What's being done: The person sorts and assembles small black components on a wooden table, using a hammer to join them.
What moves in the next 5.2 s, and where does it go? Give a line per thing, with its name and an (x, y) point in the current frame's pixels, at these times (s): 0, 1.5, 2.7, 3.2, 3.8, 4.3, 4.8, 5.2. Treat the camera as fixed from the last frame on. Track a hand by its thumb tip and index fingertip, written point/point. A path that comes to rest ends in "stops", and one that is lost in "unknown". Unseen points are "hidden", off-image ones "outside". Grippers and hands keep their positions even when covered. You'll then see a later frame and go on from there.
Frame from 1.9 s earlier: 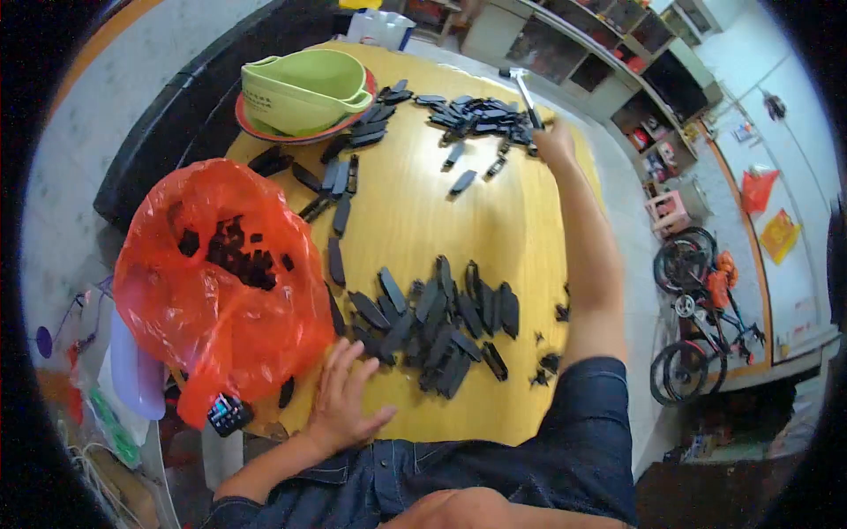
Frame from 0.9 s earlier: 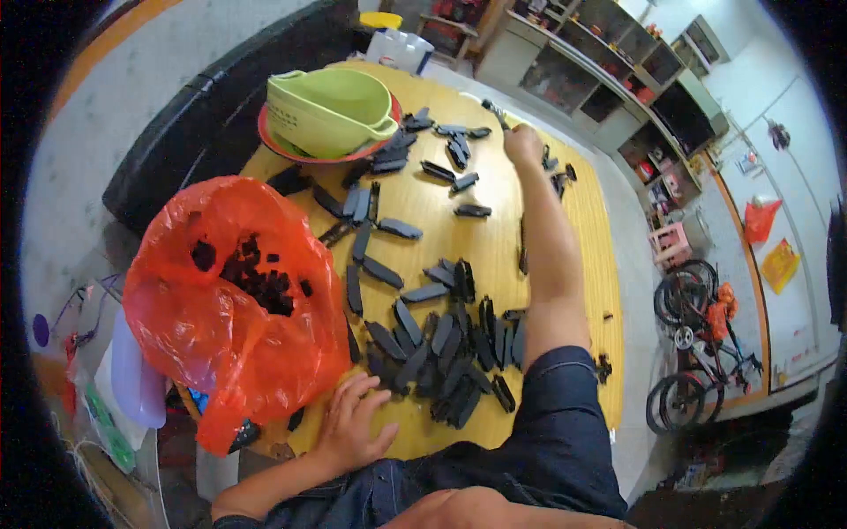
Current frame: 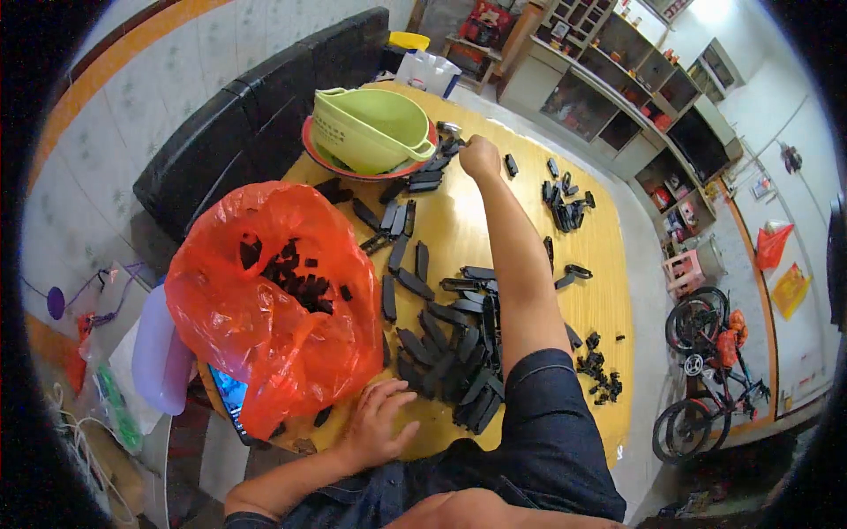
small hammer with black handle: (457, 136) (569, 246) (580, 176) (546, 252) (472, 168) (467, 165) (476, 227) (537, 172)
right hand: (462, 146)/(468, 145) (599, 262)/(595, 262) (577, 186)/(573, 191) (564, 270)/(567, 261) (484, 181)/(484, 183) (475, 180)/(479, 181) (523, 252)/(518, 242) (543, 175)/(540, 181)

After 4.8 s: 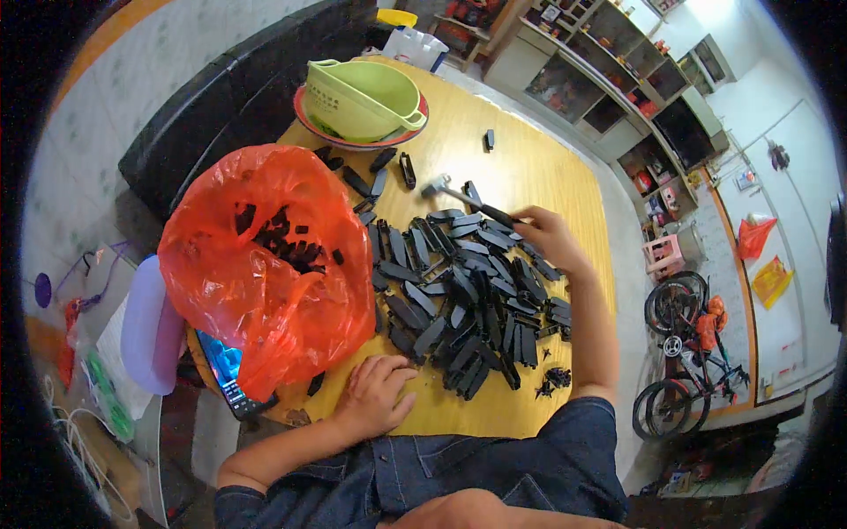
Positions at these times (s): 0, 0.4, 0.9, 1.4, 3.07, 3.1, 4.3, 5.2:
small hammer with black handle: (470, 201) (530, 152) (520, 258) (629, 317) (606, 362) stops
tiny black plastic insert: hidden hidden hidden hidden hidden hidden (511, 411) (456, 415)
left hand: (411, 395)/(411, 374) (422, 387)/(420, 367) (419, 389)/(418, 374) (415, 381)/(416, 364) (472, 376)/(481, 334) (472, 377)/(483, 338) (436, 420)/(439, 402) (441, 421)/(444, 405)
right hand: (515, 227)/(510, 218) (535, 155)/(532, 161) (552, 276)/(544, 271) (634, 342)/(634, 335) (543, 344)/(553, 327) (547, 346)/(556, 329) (505, 416)/(512, 405) (460, 424)/(465, 419)

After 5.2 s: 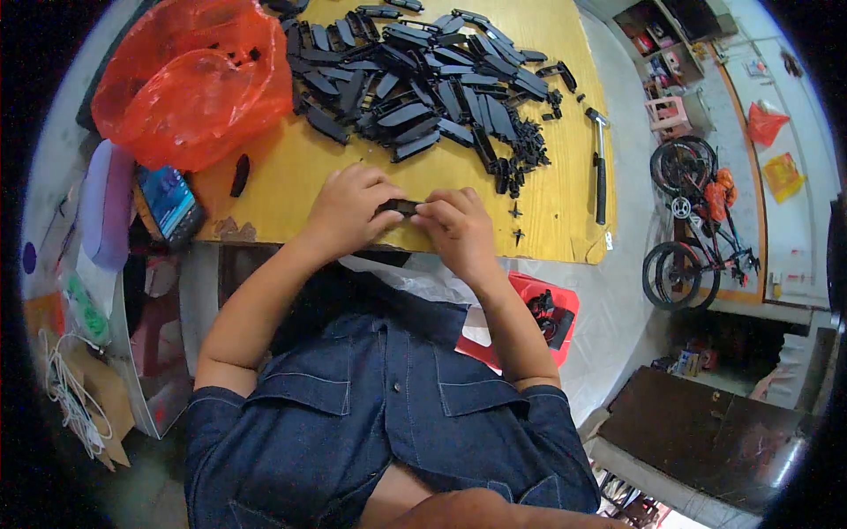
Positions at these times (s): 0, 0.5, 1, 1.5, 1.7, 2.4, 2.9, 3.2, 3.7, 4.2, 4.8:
oblong black plastic casing: (397, 208) (408, 223) stops
oblong black plastic casing: hidden (418, 144) (451, 158) (438, 177) (432, 185) (411, 180) (402, 209) stops
oblong black plastic casing: hidden hidden hidden hidden hidden hidden (462, 136) (461, 141) (416, 170) (412, 153) (439, 179)
tiny black plastic insert: hidden hidden (504, 185) (471, 206) (467, 204) (421, 184) hidden hidden hidden hidden hidden
left hand: (397, 219)/(397, 198) (405, 202)/(401, 184) (436, 166)/(430, 152) (422, 173)/(422, 162) (425, 180)/(430, 166) (410, 190)/(412, 169) (435, 154)/(440, 145) (448, 135)/(446, 135) (398, 175)/(406, 153) (405, 167)/(423, 138) (419, 170)/(417, 166)
right hand: (420, 220)/(424, 212) (514, 182)/(518, 177) (503, 191)/(507, 175) (471, 218)/(475, 210) (471, 218)/(476, 212) (437, 192)/(430, 184) (527, 166)/(531, 161) (516, 163)/(516, 154) (518, 156)/(521, 155) (479, 176)/(485, 166) (478, 188)/(484, 180)

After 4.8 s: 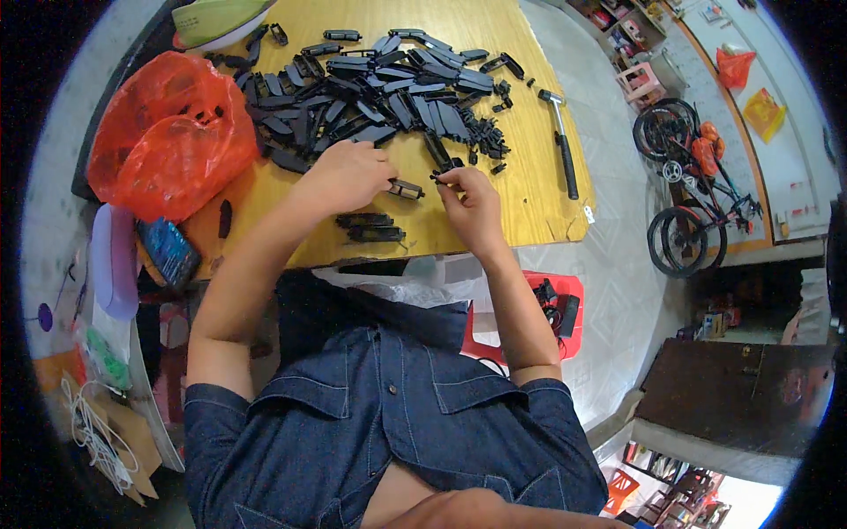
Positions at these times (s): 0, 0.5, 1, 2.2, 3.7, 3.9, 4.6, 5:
oblong black plastic casing: (401, 189) (380, 194) (376, 196) (367, 214) stops
oblong black plastic casing: hidden hidden hidden (361, 160) (359, 195) (354, 202) stops
oblong black plastic casing: hidden hidden hidden (389, 148) (389, 148) (390, 149) (368, 176) (362, 178)
tiny black plastic insert: hidden hidden hidden hidden hidden (475, 147) (403, 166) hidden
left hand: (381, 185)/(379, 182) (365, 201)/(371, 190) (366, 201)/(373, 191) (363, 170)/(365, 156) (351, 192)/(364, 167) (382, 163)/(387, 142) (356, 183)/(358, 167) (357, 186)/(361, 170)
right hand: (440, 190)/(443, 181) (409, 199)/(401, 192) (410, 203)/(403, 194) (502, 171)/(497, 164) (423, 173)/(424, 165) (474, 152)/(480, 151) (391, 177)/(410, 167) (380, 182)/(382, 177)

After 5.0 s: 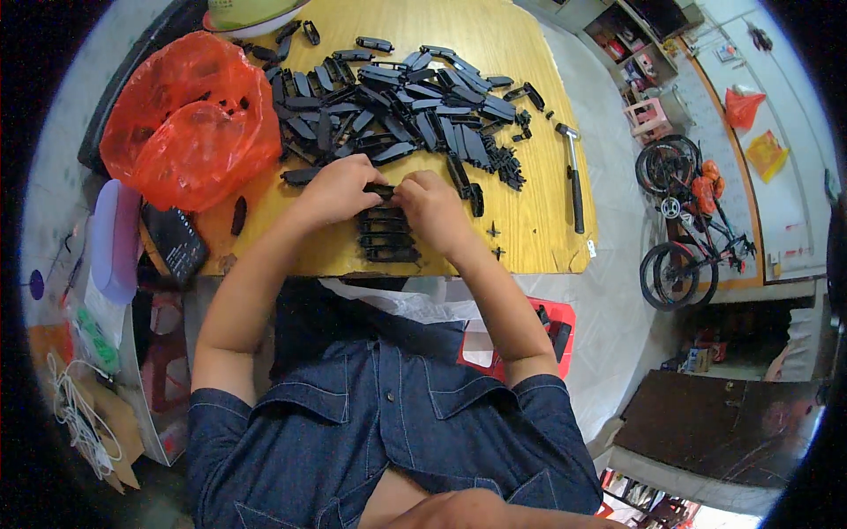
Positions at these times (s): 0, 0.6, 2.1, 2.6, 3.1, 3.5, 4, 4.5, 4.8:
oblong black plastic casing: (458, 176) (458, 176) (458, 176) (458, 176) (458, 176) (460, 183) (422, 176) (417, 184) (416, 183)
tiny black plastic insert: hidden hidden hidden hidden hidden (503, 168) (470, 184) hidden hidden
left hand: (375, 199)/(379, 184) (375, 201)/(382, 186) (363, 188)/(372, 176) (366, 192)/(372, 179) (362, 191)/(367, 189) (446, 172)/(452, 171) (415, 183)/(421, 169) (408, 191)/(416, 178) (406, 187)/(415, 175)
right hand: (398, 199)/(401, 194) (404, 201)/(408, 198) (421, 194)/(426, 185) (400, 192)/(393, 181) (485, 173)/(482, 160) (497, 176)/(506, 177) (457, 186)/(470, 183) (430, 197)/(434, 190) (433, 198)/(434, 184)

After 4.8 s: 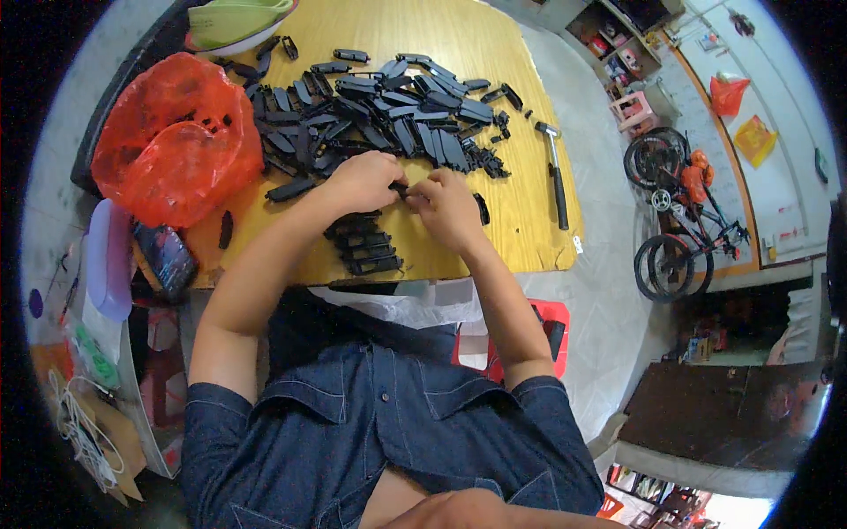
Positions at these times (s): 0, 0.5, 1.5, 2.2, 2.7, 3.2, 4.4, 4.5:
oblong black plastic casing: hidden hidden (425, 160) (445, 194) (433, 209) (423, 208) (432, 230) (432, 230)
tiny black plastic insert: hidden hidden (502, 173) (466, 232) (460, 219) hidden hidden hidden
left hand: (390, 194)/(398, 181) (390, 186)/(402, 179) (412, 173)/(419, 154) (422, 195)/(431, 188) (420, 213)/(426, 196) (413, 211)/(423, 185) (427, 190)/(425, 178) (424, 153)/(420, 147)
right hand: (417, 203)/(417, 189) (520, 189)/(520, 187) (497, 179)/(503, 171) (458, 230)/(457, 226) (465, 223)/(470, 218) (447, 219)/(443, 210) (505, 179)/(505, 174) (507, 183)/(508, 176)

